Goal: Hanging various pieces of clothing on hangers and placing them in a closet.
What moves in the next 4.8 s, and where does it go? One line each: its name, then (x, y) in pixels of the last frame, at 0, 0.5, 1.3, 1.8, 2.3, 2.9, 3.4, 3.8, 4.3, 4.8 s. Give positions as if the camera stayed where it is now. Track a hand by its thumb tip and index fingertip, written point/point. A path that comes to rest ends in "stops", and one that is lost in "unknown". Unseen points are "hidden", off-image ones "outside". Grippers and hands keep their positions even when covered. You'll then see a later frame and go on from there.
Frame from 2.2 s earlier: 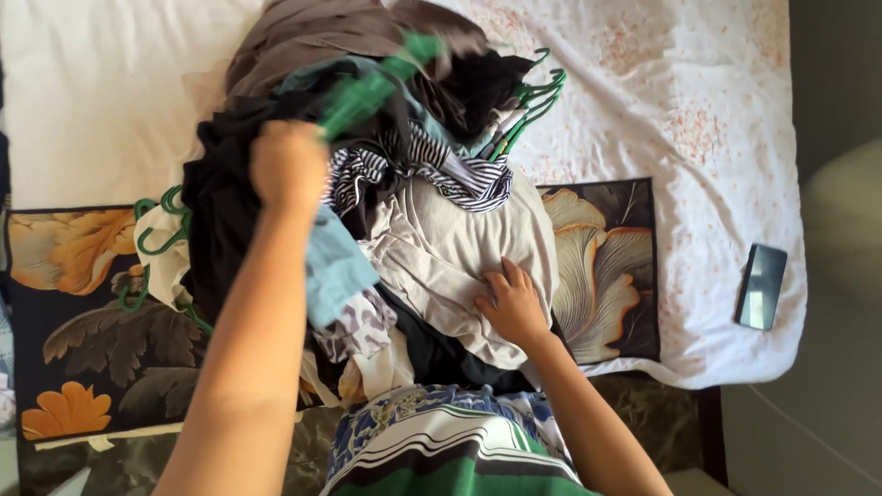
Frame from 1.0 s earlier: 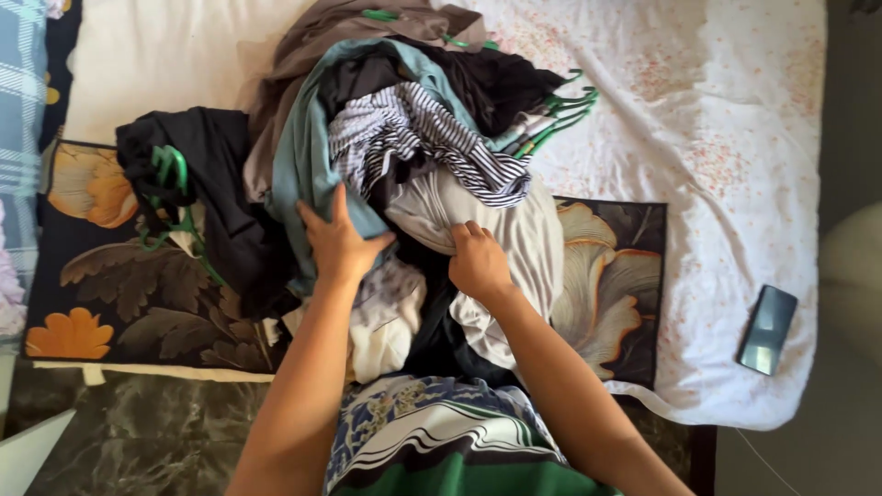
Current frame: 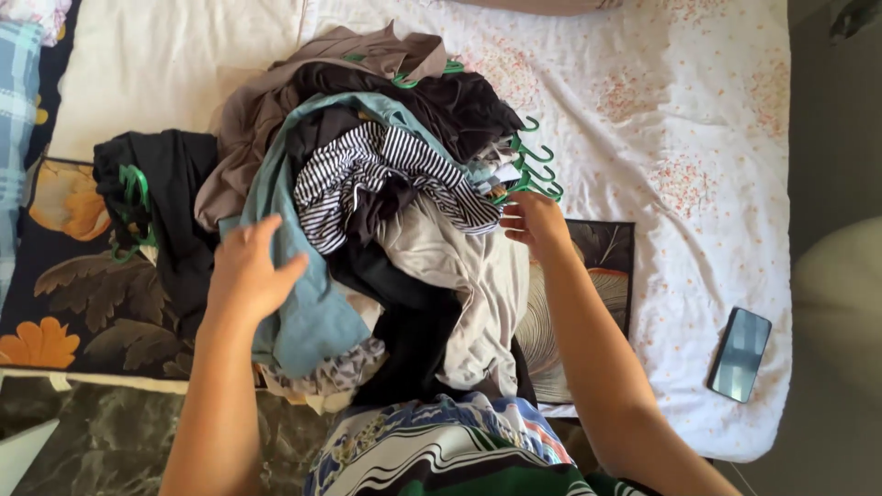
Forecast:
teal dress with leopard scarf on hanger: (292, 269) (312, 254) (382, 147) (263, 281) (330, 335) (391, 329) stops
black swirl-print dress with tan straps on hanger: hidden hidden hidden (362, 146) (362, 146) (389, 128) (402, 142) (407, 201) (553, 280) (646, 398)
black-and-white checkered dress on hanger: hidden hidden (492, 20) (169, 86) (221, 228) (312, 280) stops
left hand: (307, 263)/(278, 221) (344, 158)/(313, 106) (355, 257)/(341, 229) (306, 378)/(294, 377) (246, 367)/(230, 359) (414, 183)/(391, 141) (346, 179)/(347, 174) (354, 285)/(342, 276) (540, 396)/(552, 360) outside
right hand: (515, 192)/(506, 194) (472, 177)/(492, 206) (559, 75)/(529, 68) (349, 301)/(304, 231) (452, 302)/(448, 258) (507, 334)/(488, 300) (512, 205)/(508, 221) (513, 192)/(510, 207) (686, 209)/(681, 215) (644, 286)/(632, 282)

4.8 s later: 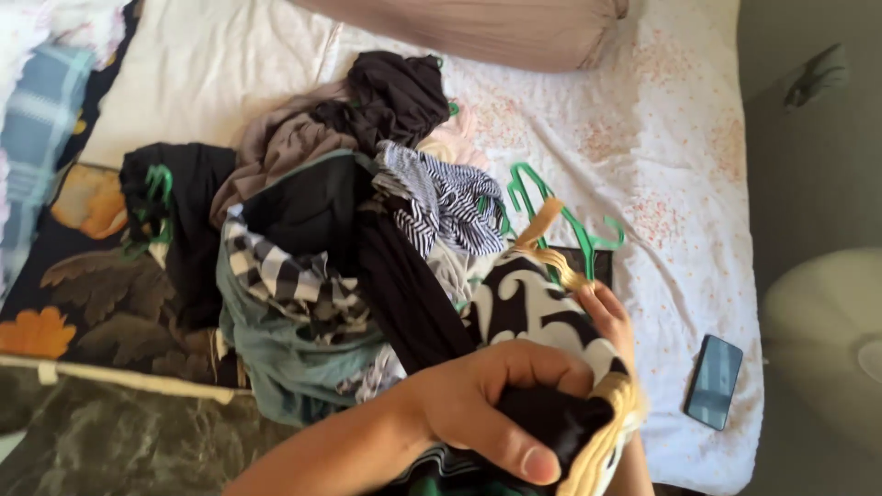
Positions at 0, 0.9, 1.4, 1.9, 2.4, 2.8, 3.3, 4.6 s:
black swirl-print dress with tan straps on hanger: (537, 331) (222, 476) outside outside outside hidden hidden hidden
left hand: (543, 477)/(529, 437) outside outside outside outside unknown
right hand: (586, 290)/(575, 287) (305, 322)/(285, 334) (119, 442)/(74, 434) outside outside outside unknown

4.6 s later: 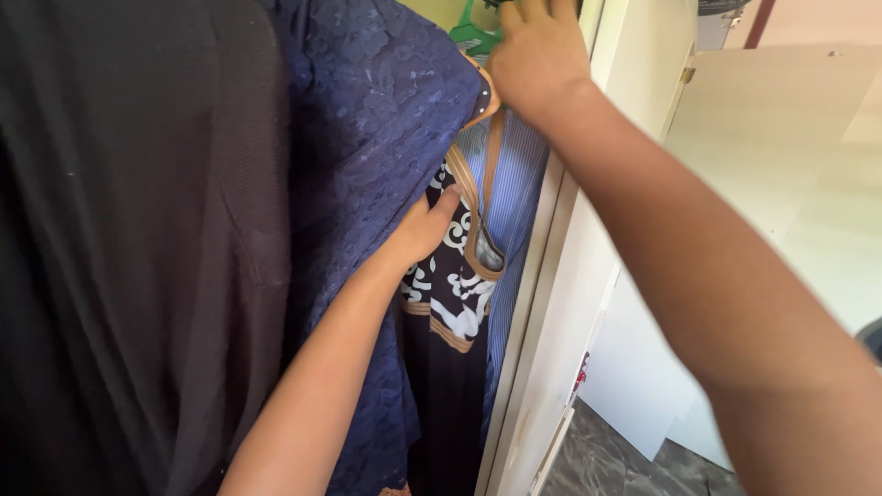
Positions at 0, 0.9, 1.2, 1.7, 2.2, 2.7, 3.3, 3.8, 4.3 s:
black swirl-print dress with tan straps on hanger: (448, 276) (503, 307) (495, 285) (472, 273) (388, 339) (383, 431) (394, 410) (374, 415) (364, 418)
bunch of navy, black and orange dresses: (317, 165) (353, 168) (355, 184) (238, 409) stops
left hand: (460, 183)/(433, 155) (569, 121)/(542, 57) (554, 146)/(543, 83) (490, 305)/(485, 237) (431, 480)/(416, 449) (400, 399)/(370, 400) (401, 400)/(377, 392) (380, 409)/(364, 400) outside
right hand: (518, 69)/(521, 64) (550, 152)/(565, 145) (555, 159)/(565, 145) (538, 319)/(527, 292) outside outside outside outside outside

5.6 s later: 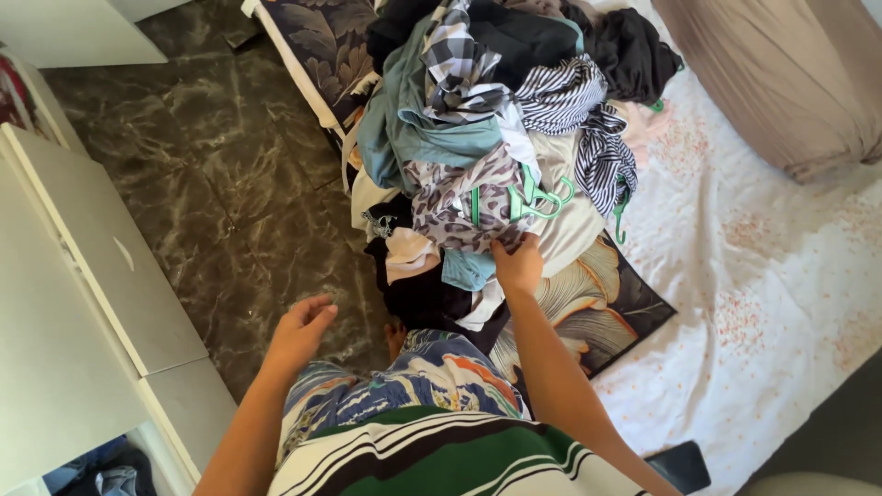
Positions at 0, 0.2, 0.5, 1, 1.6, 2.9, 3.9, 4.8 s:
teal dress with leopard scarf on hanger: (441, 158) (441, 154) (437, 147) (407, 182) (304, 213) (202, 372) (257, 250) (135, 283)
black-and-white checkered dress on hanger: (462, 66) (462, 66) (462, 66) (462, 66) (462, 66) (365, 205) (463, 161) (421, 154)
left hand: (332, 309)/(330, 299) (338, 307)/(334, 297) (344, 310)/(340, 299) (344, 280)/(329, 258) (322, 216)/(286, 182) (170, 358)/(143, 349) (208, 236)/(196, 219) outside
right hand: (494, 241)/(521, 238) (491, 234)/(513, 237) (500, 224)/(518, 226) (452, 252)/(448, 229) (382, 335)/(362, 319) (413, 218)/(401, 203) (382, 231)/(397, 245) (88, 161)/(16, 143)

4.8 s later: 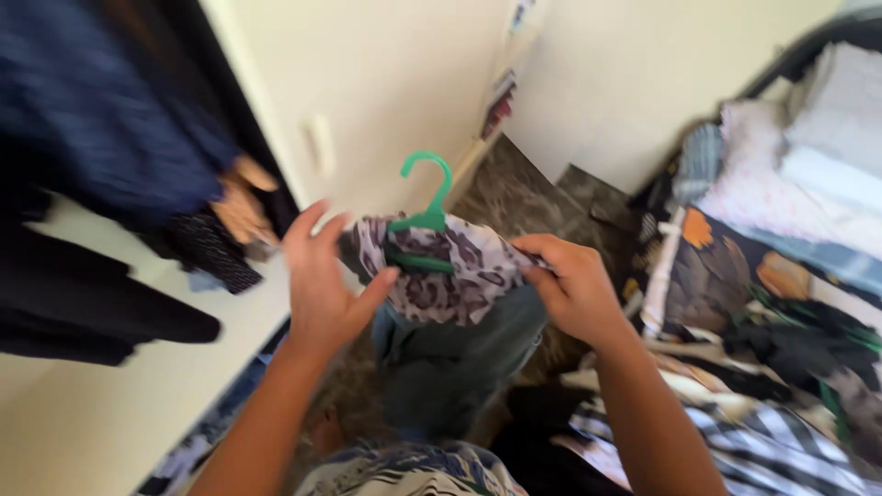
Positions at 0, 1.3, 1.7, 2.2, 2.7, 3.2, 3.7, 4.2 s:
teal dress with leopard scarf on hanger: (448, 317) (355, 137) (344, 83) outside outside outside outside outside
bunch of navy, black and orange dresses: (103, 138) outside outside outside outside outside hidden hidden
left hand: (392, 270)/(339, 215) outside outside outside outside outside outside unknown
right hand: (526, 268)/(516, 243) (391, 10)/outside outside outside outside outside outside (181, 143)/(177, 109)

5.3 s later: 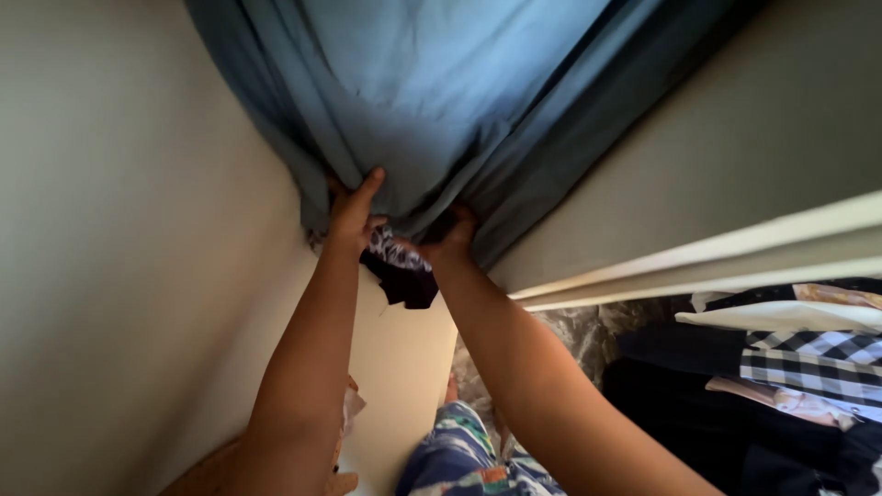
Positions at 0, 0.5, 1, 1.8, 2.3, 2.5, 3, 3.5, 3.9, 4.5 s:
teal dress with leopard scarf on hanger: (441, 96) (425, 66) (367, 186) stops
black-and-white checkered dress on hanger: (813, 365) (813, 365) (813, 365) (813, 365) outside (867, 492) outside (833, 470) (704, 393) (458, 289)
left hand: (381, 172)/(334, 165) (400, 132)/(357, 119) (396, 280)/(370, 274) (607, 483)/(595, 451) (656, 495)/(642, 467) outside/(643, 472) outside/(709, 455) outside (839, 417)/(879, 400) (477, 185)/(456, 122)
right hand: (460, 202)/(429, 199) (458, 170)/(442, 162) (421, 325)/(420, 314) outside outside outside outside outside outside (865, 330)/(837, 257)

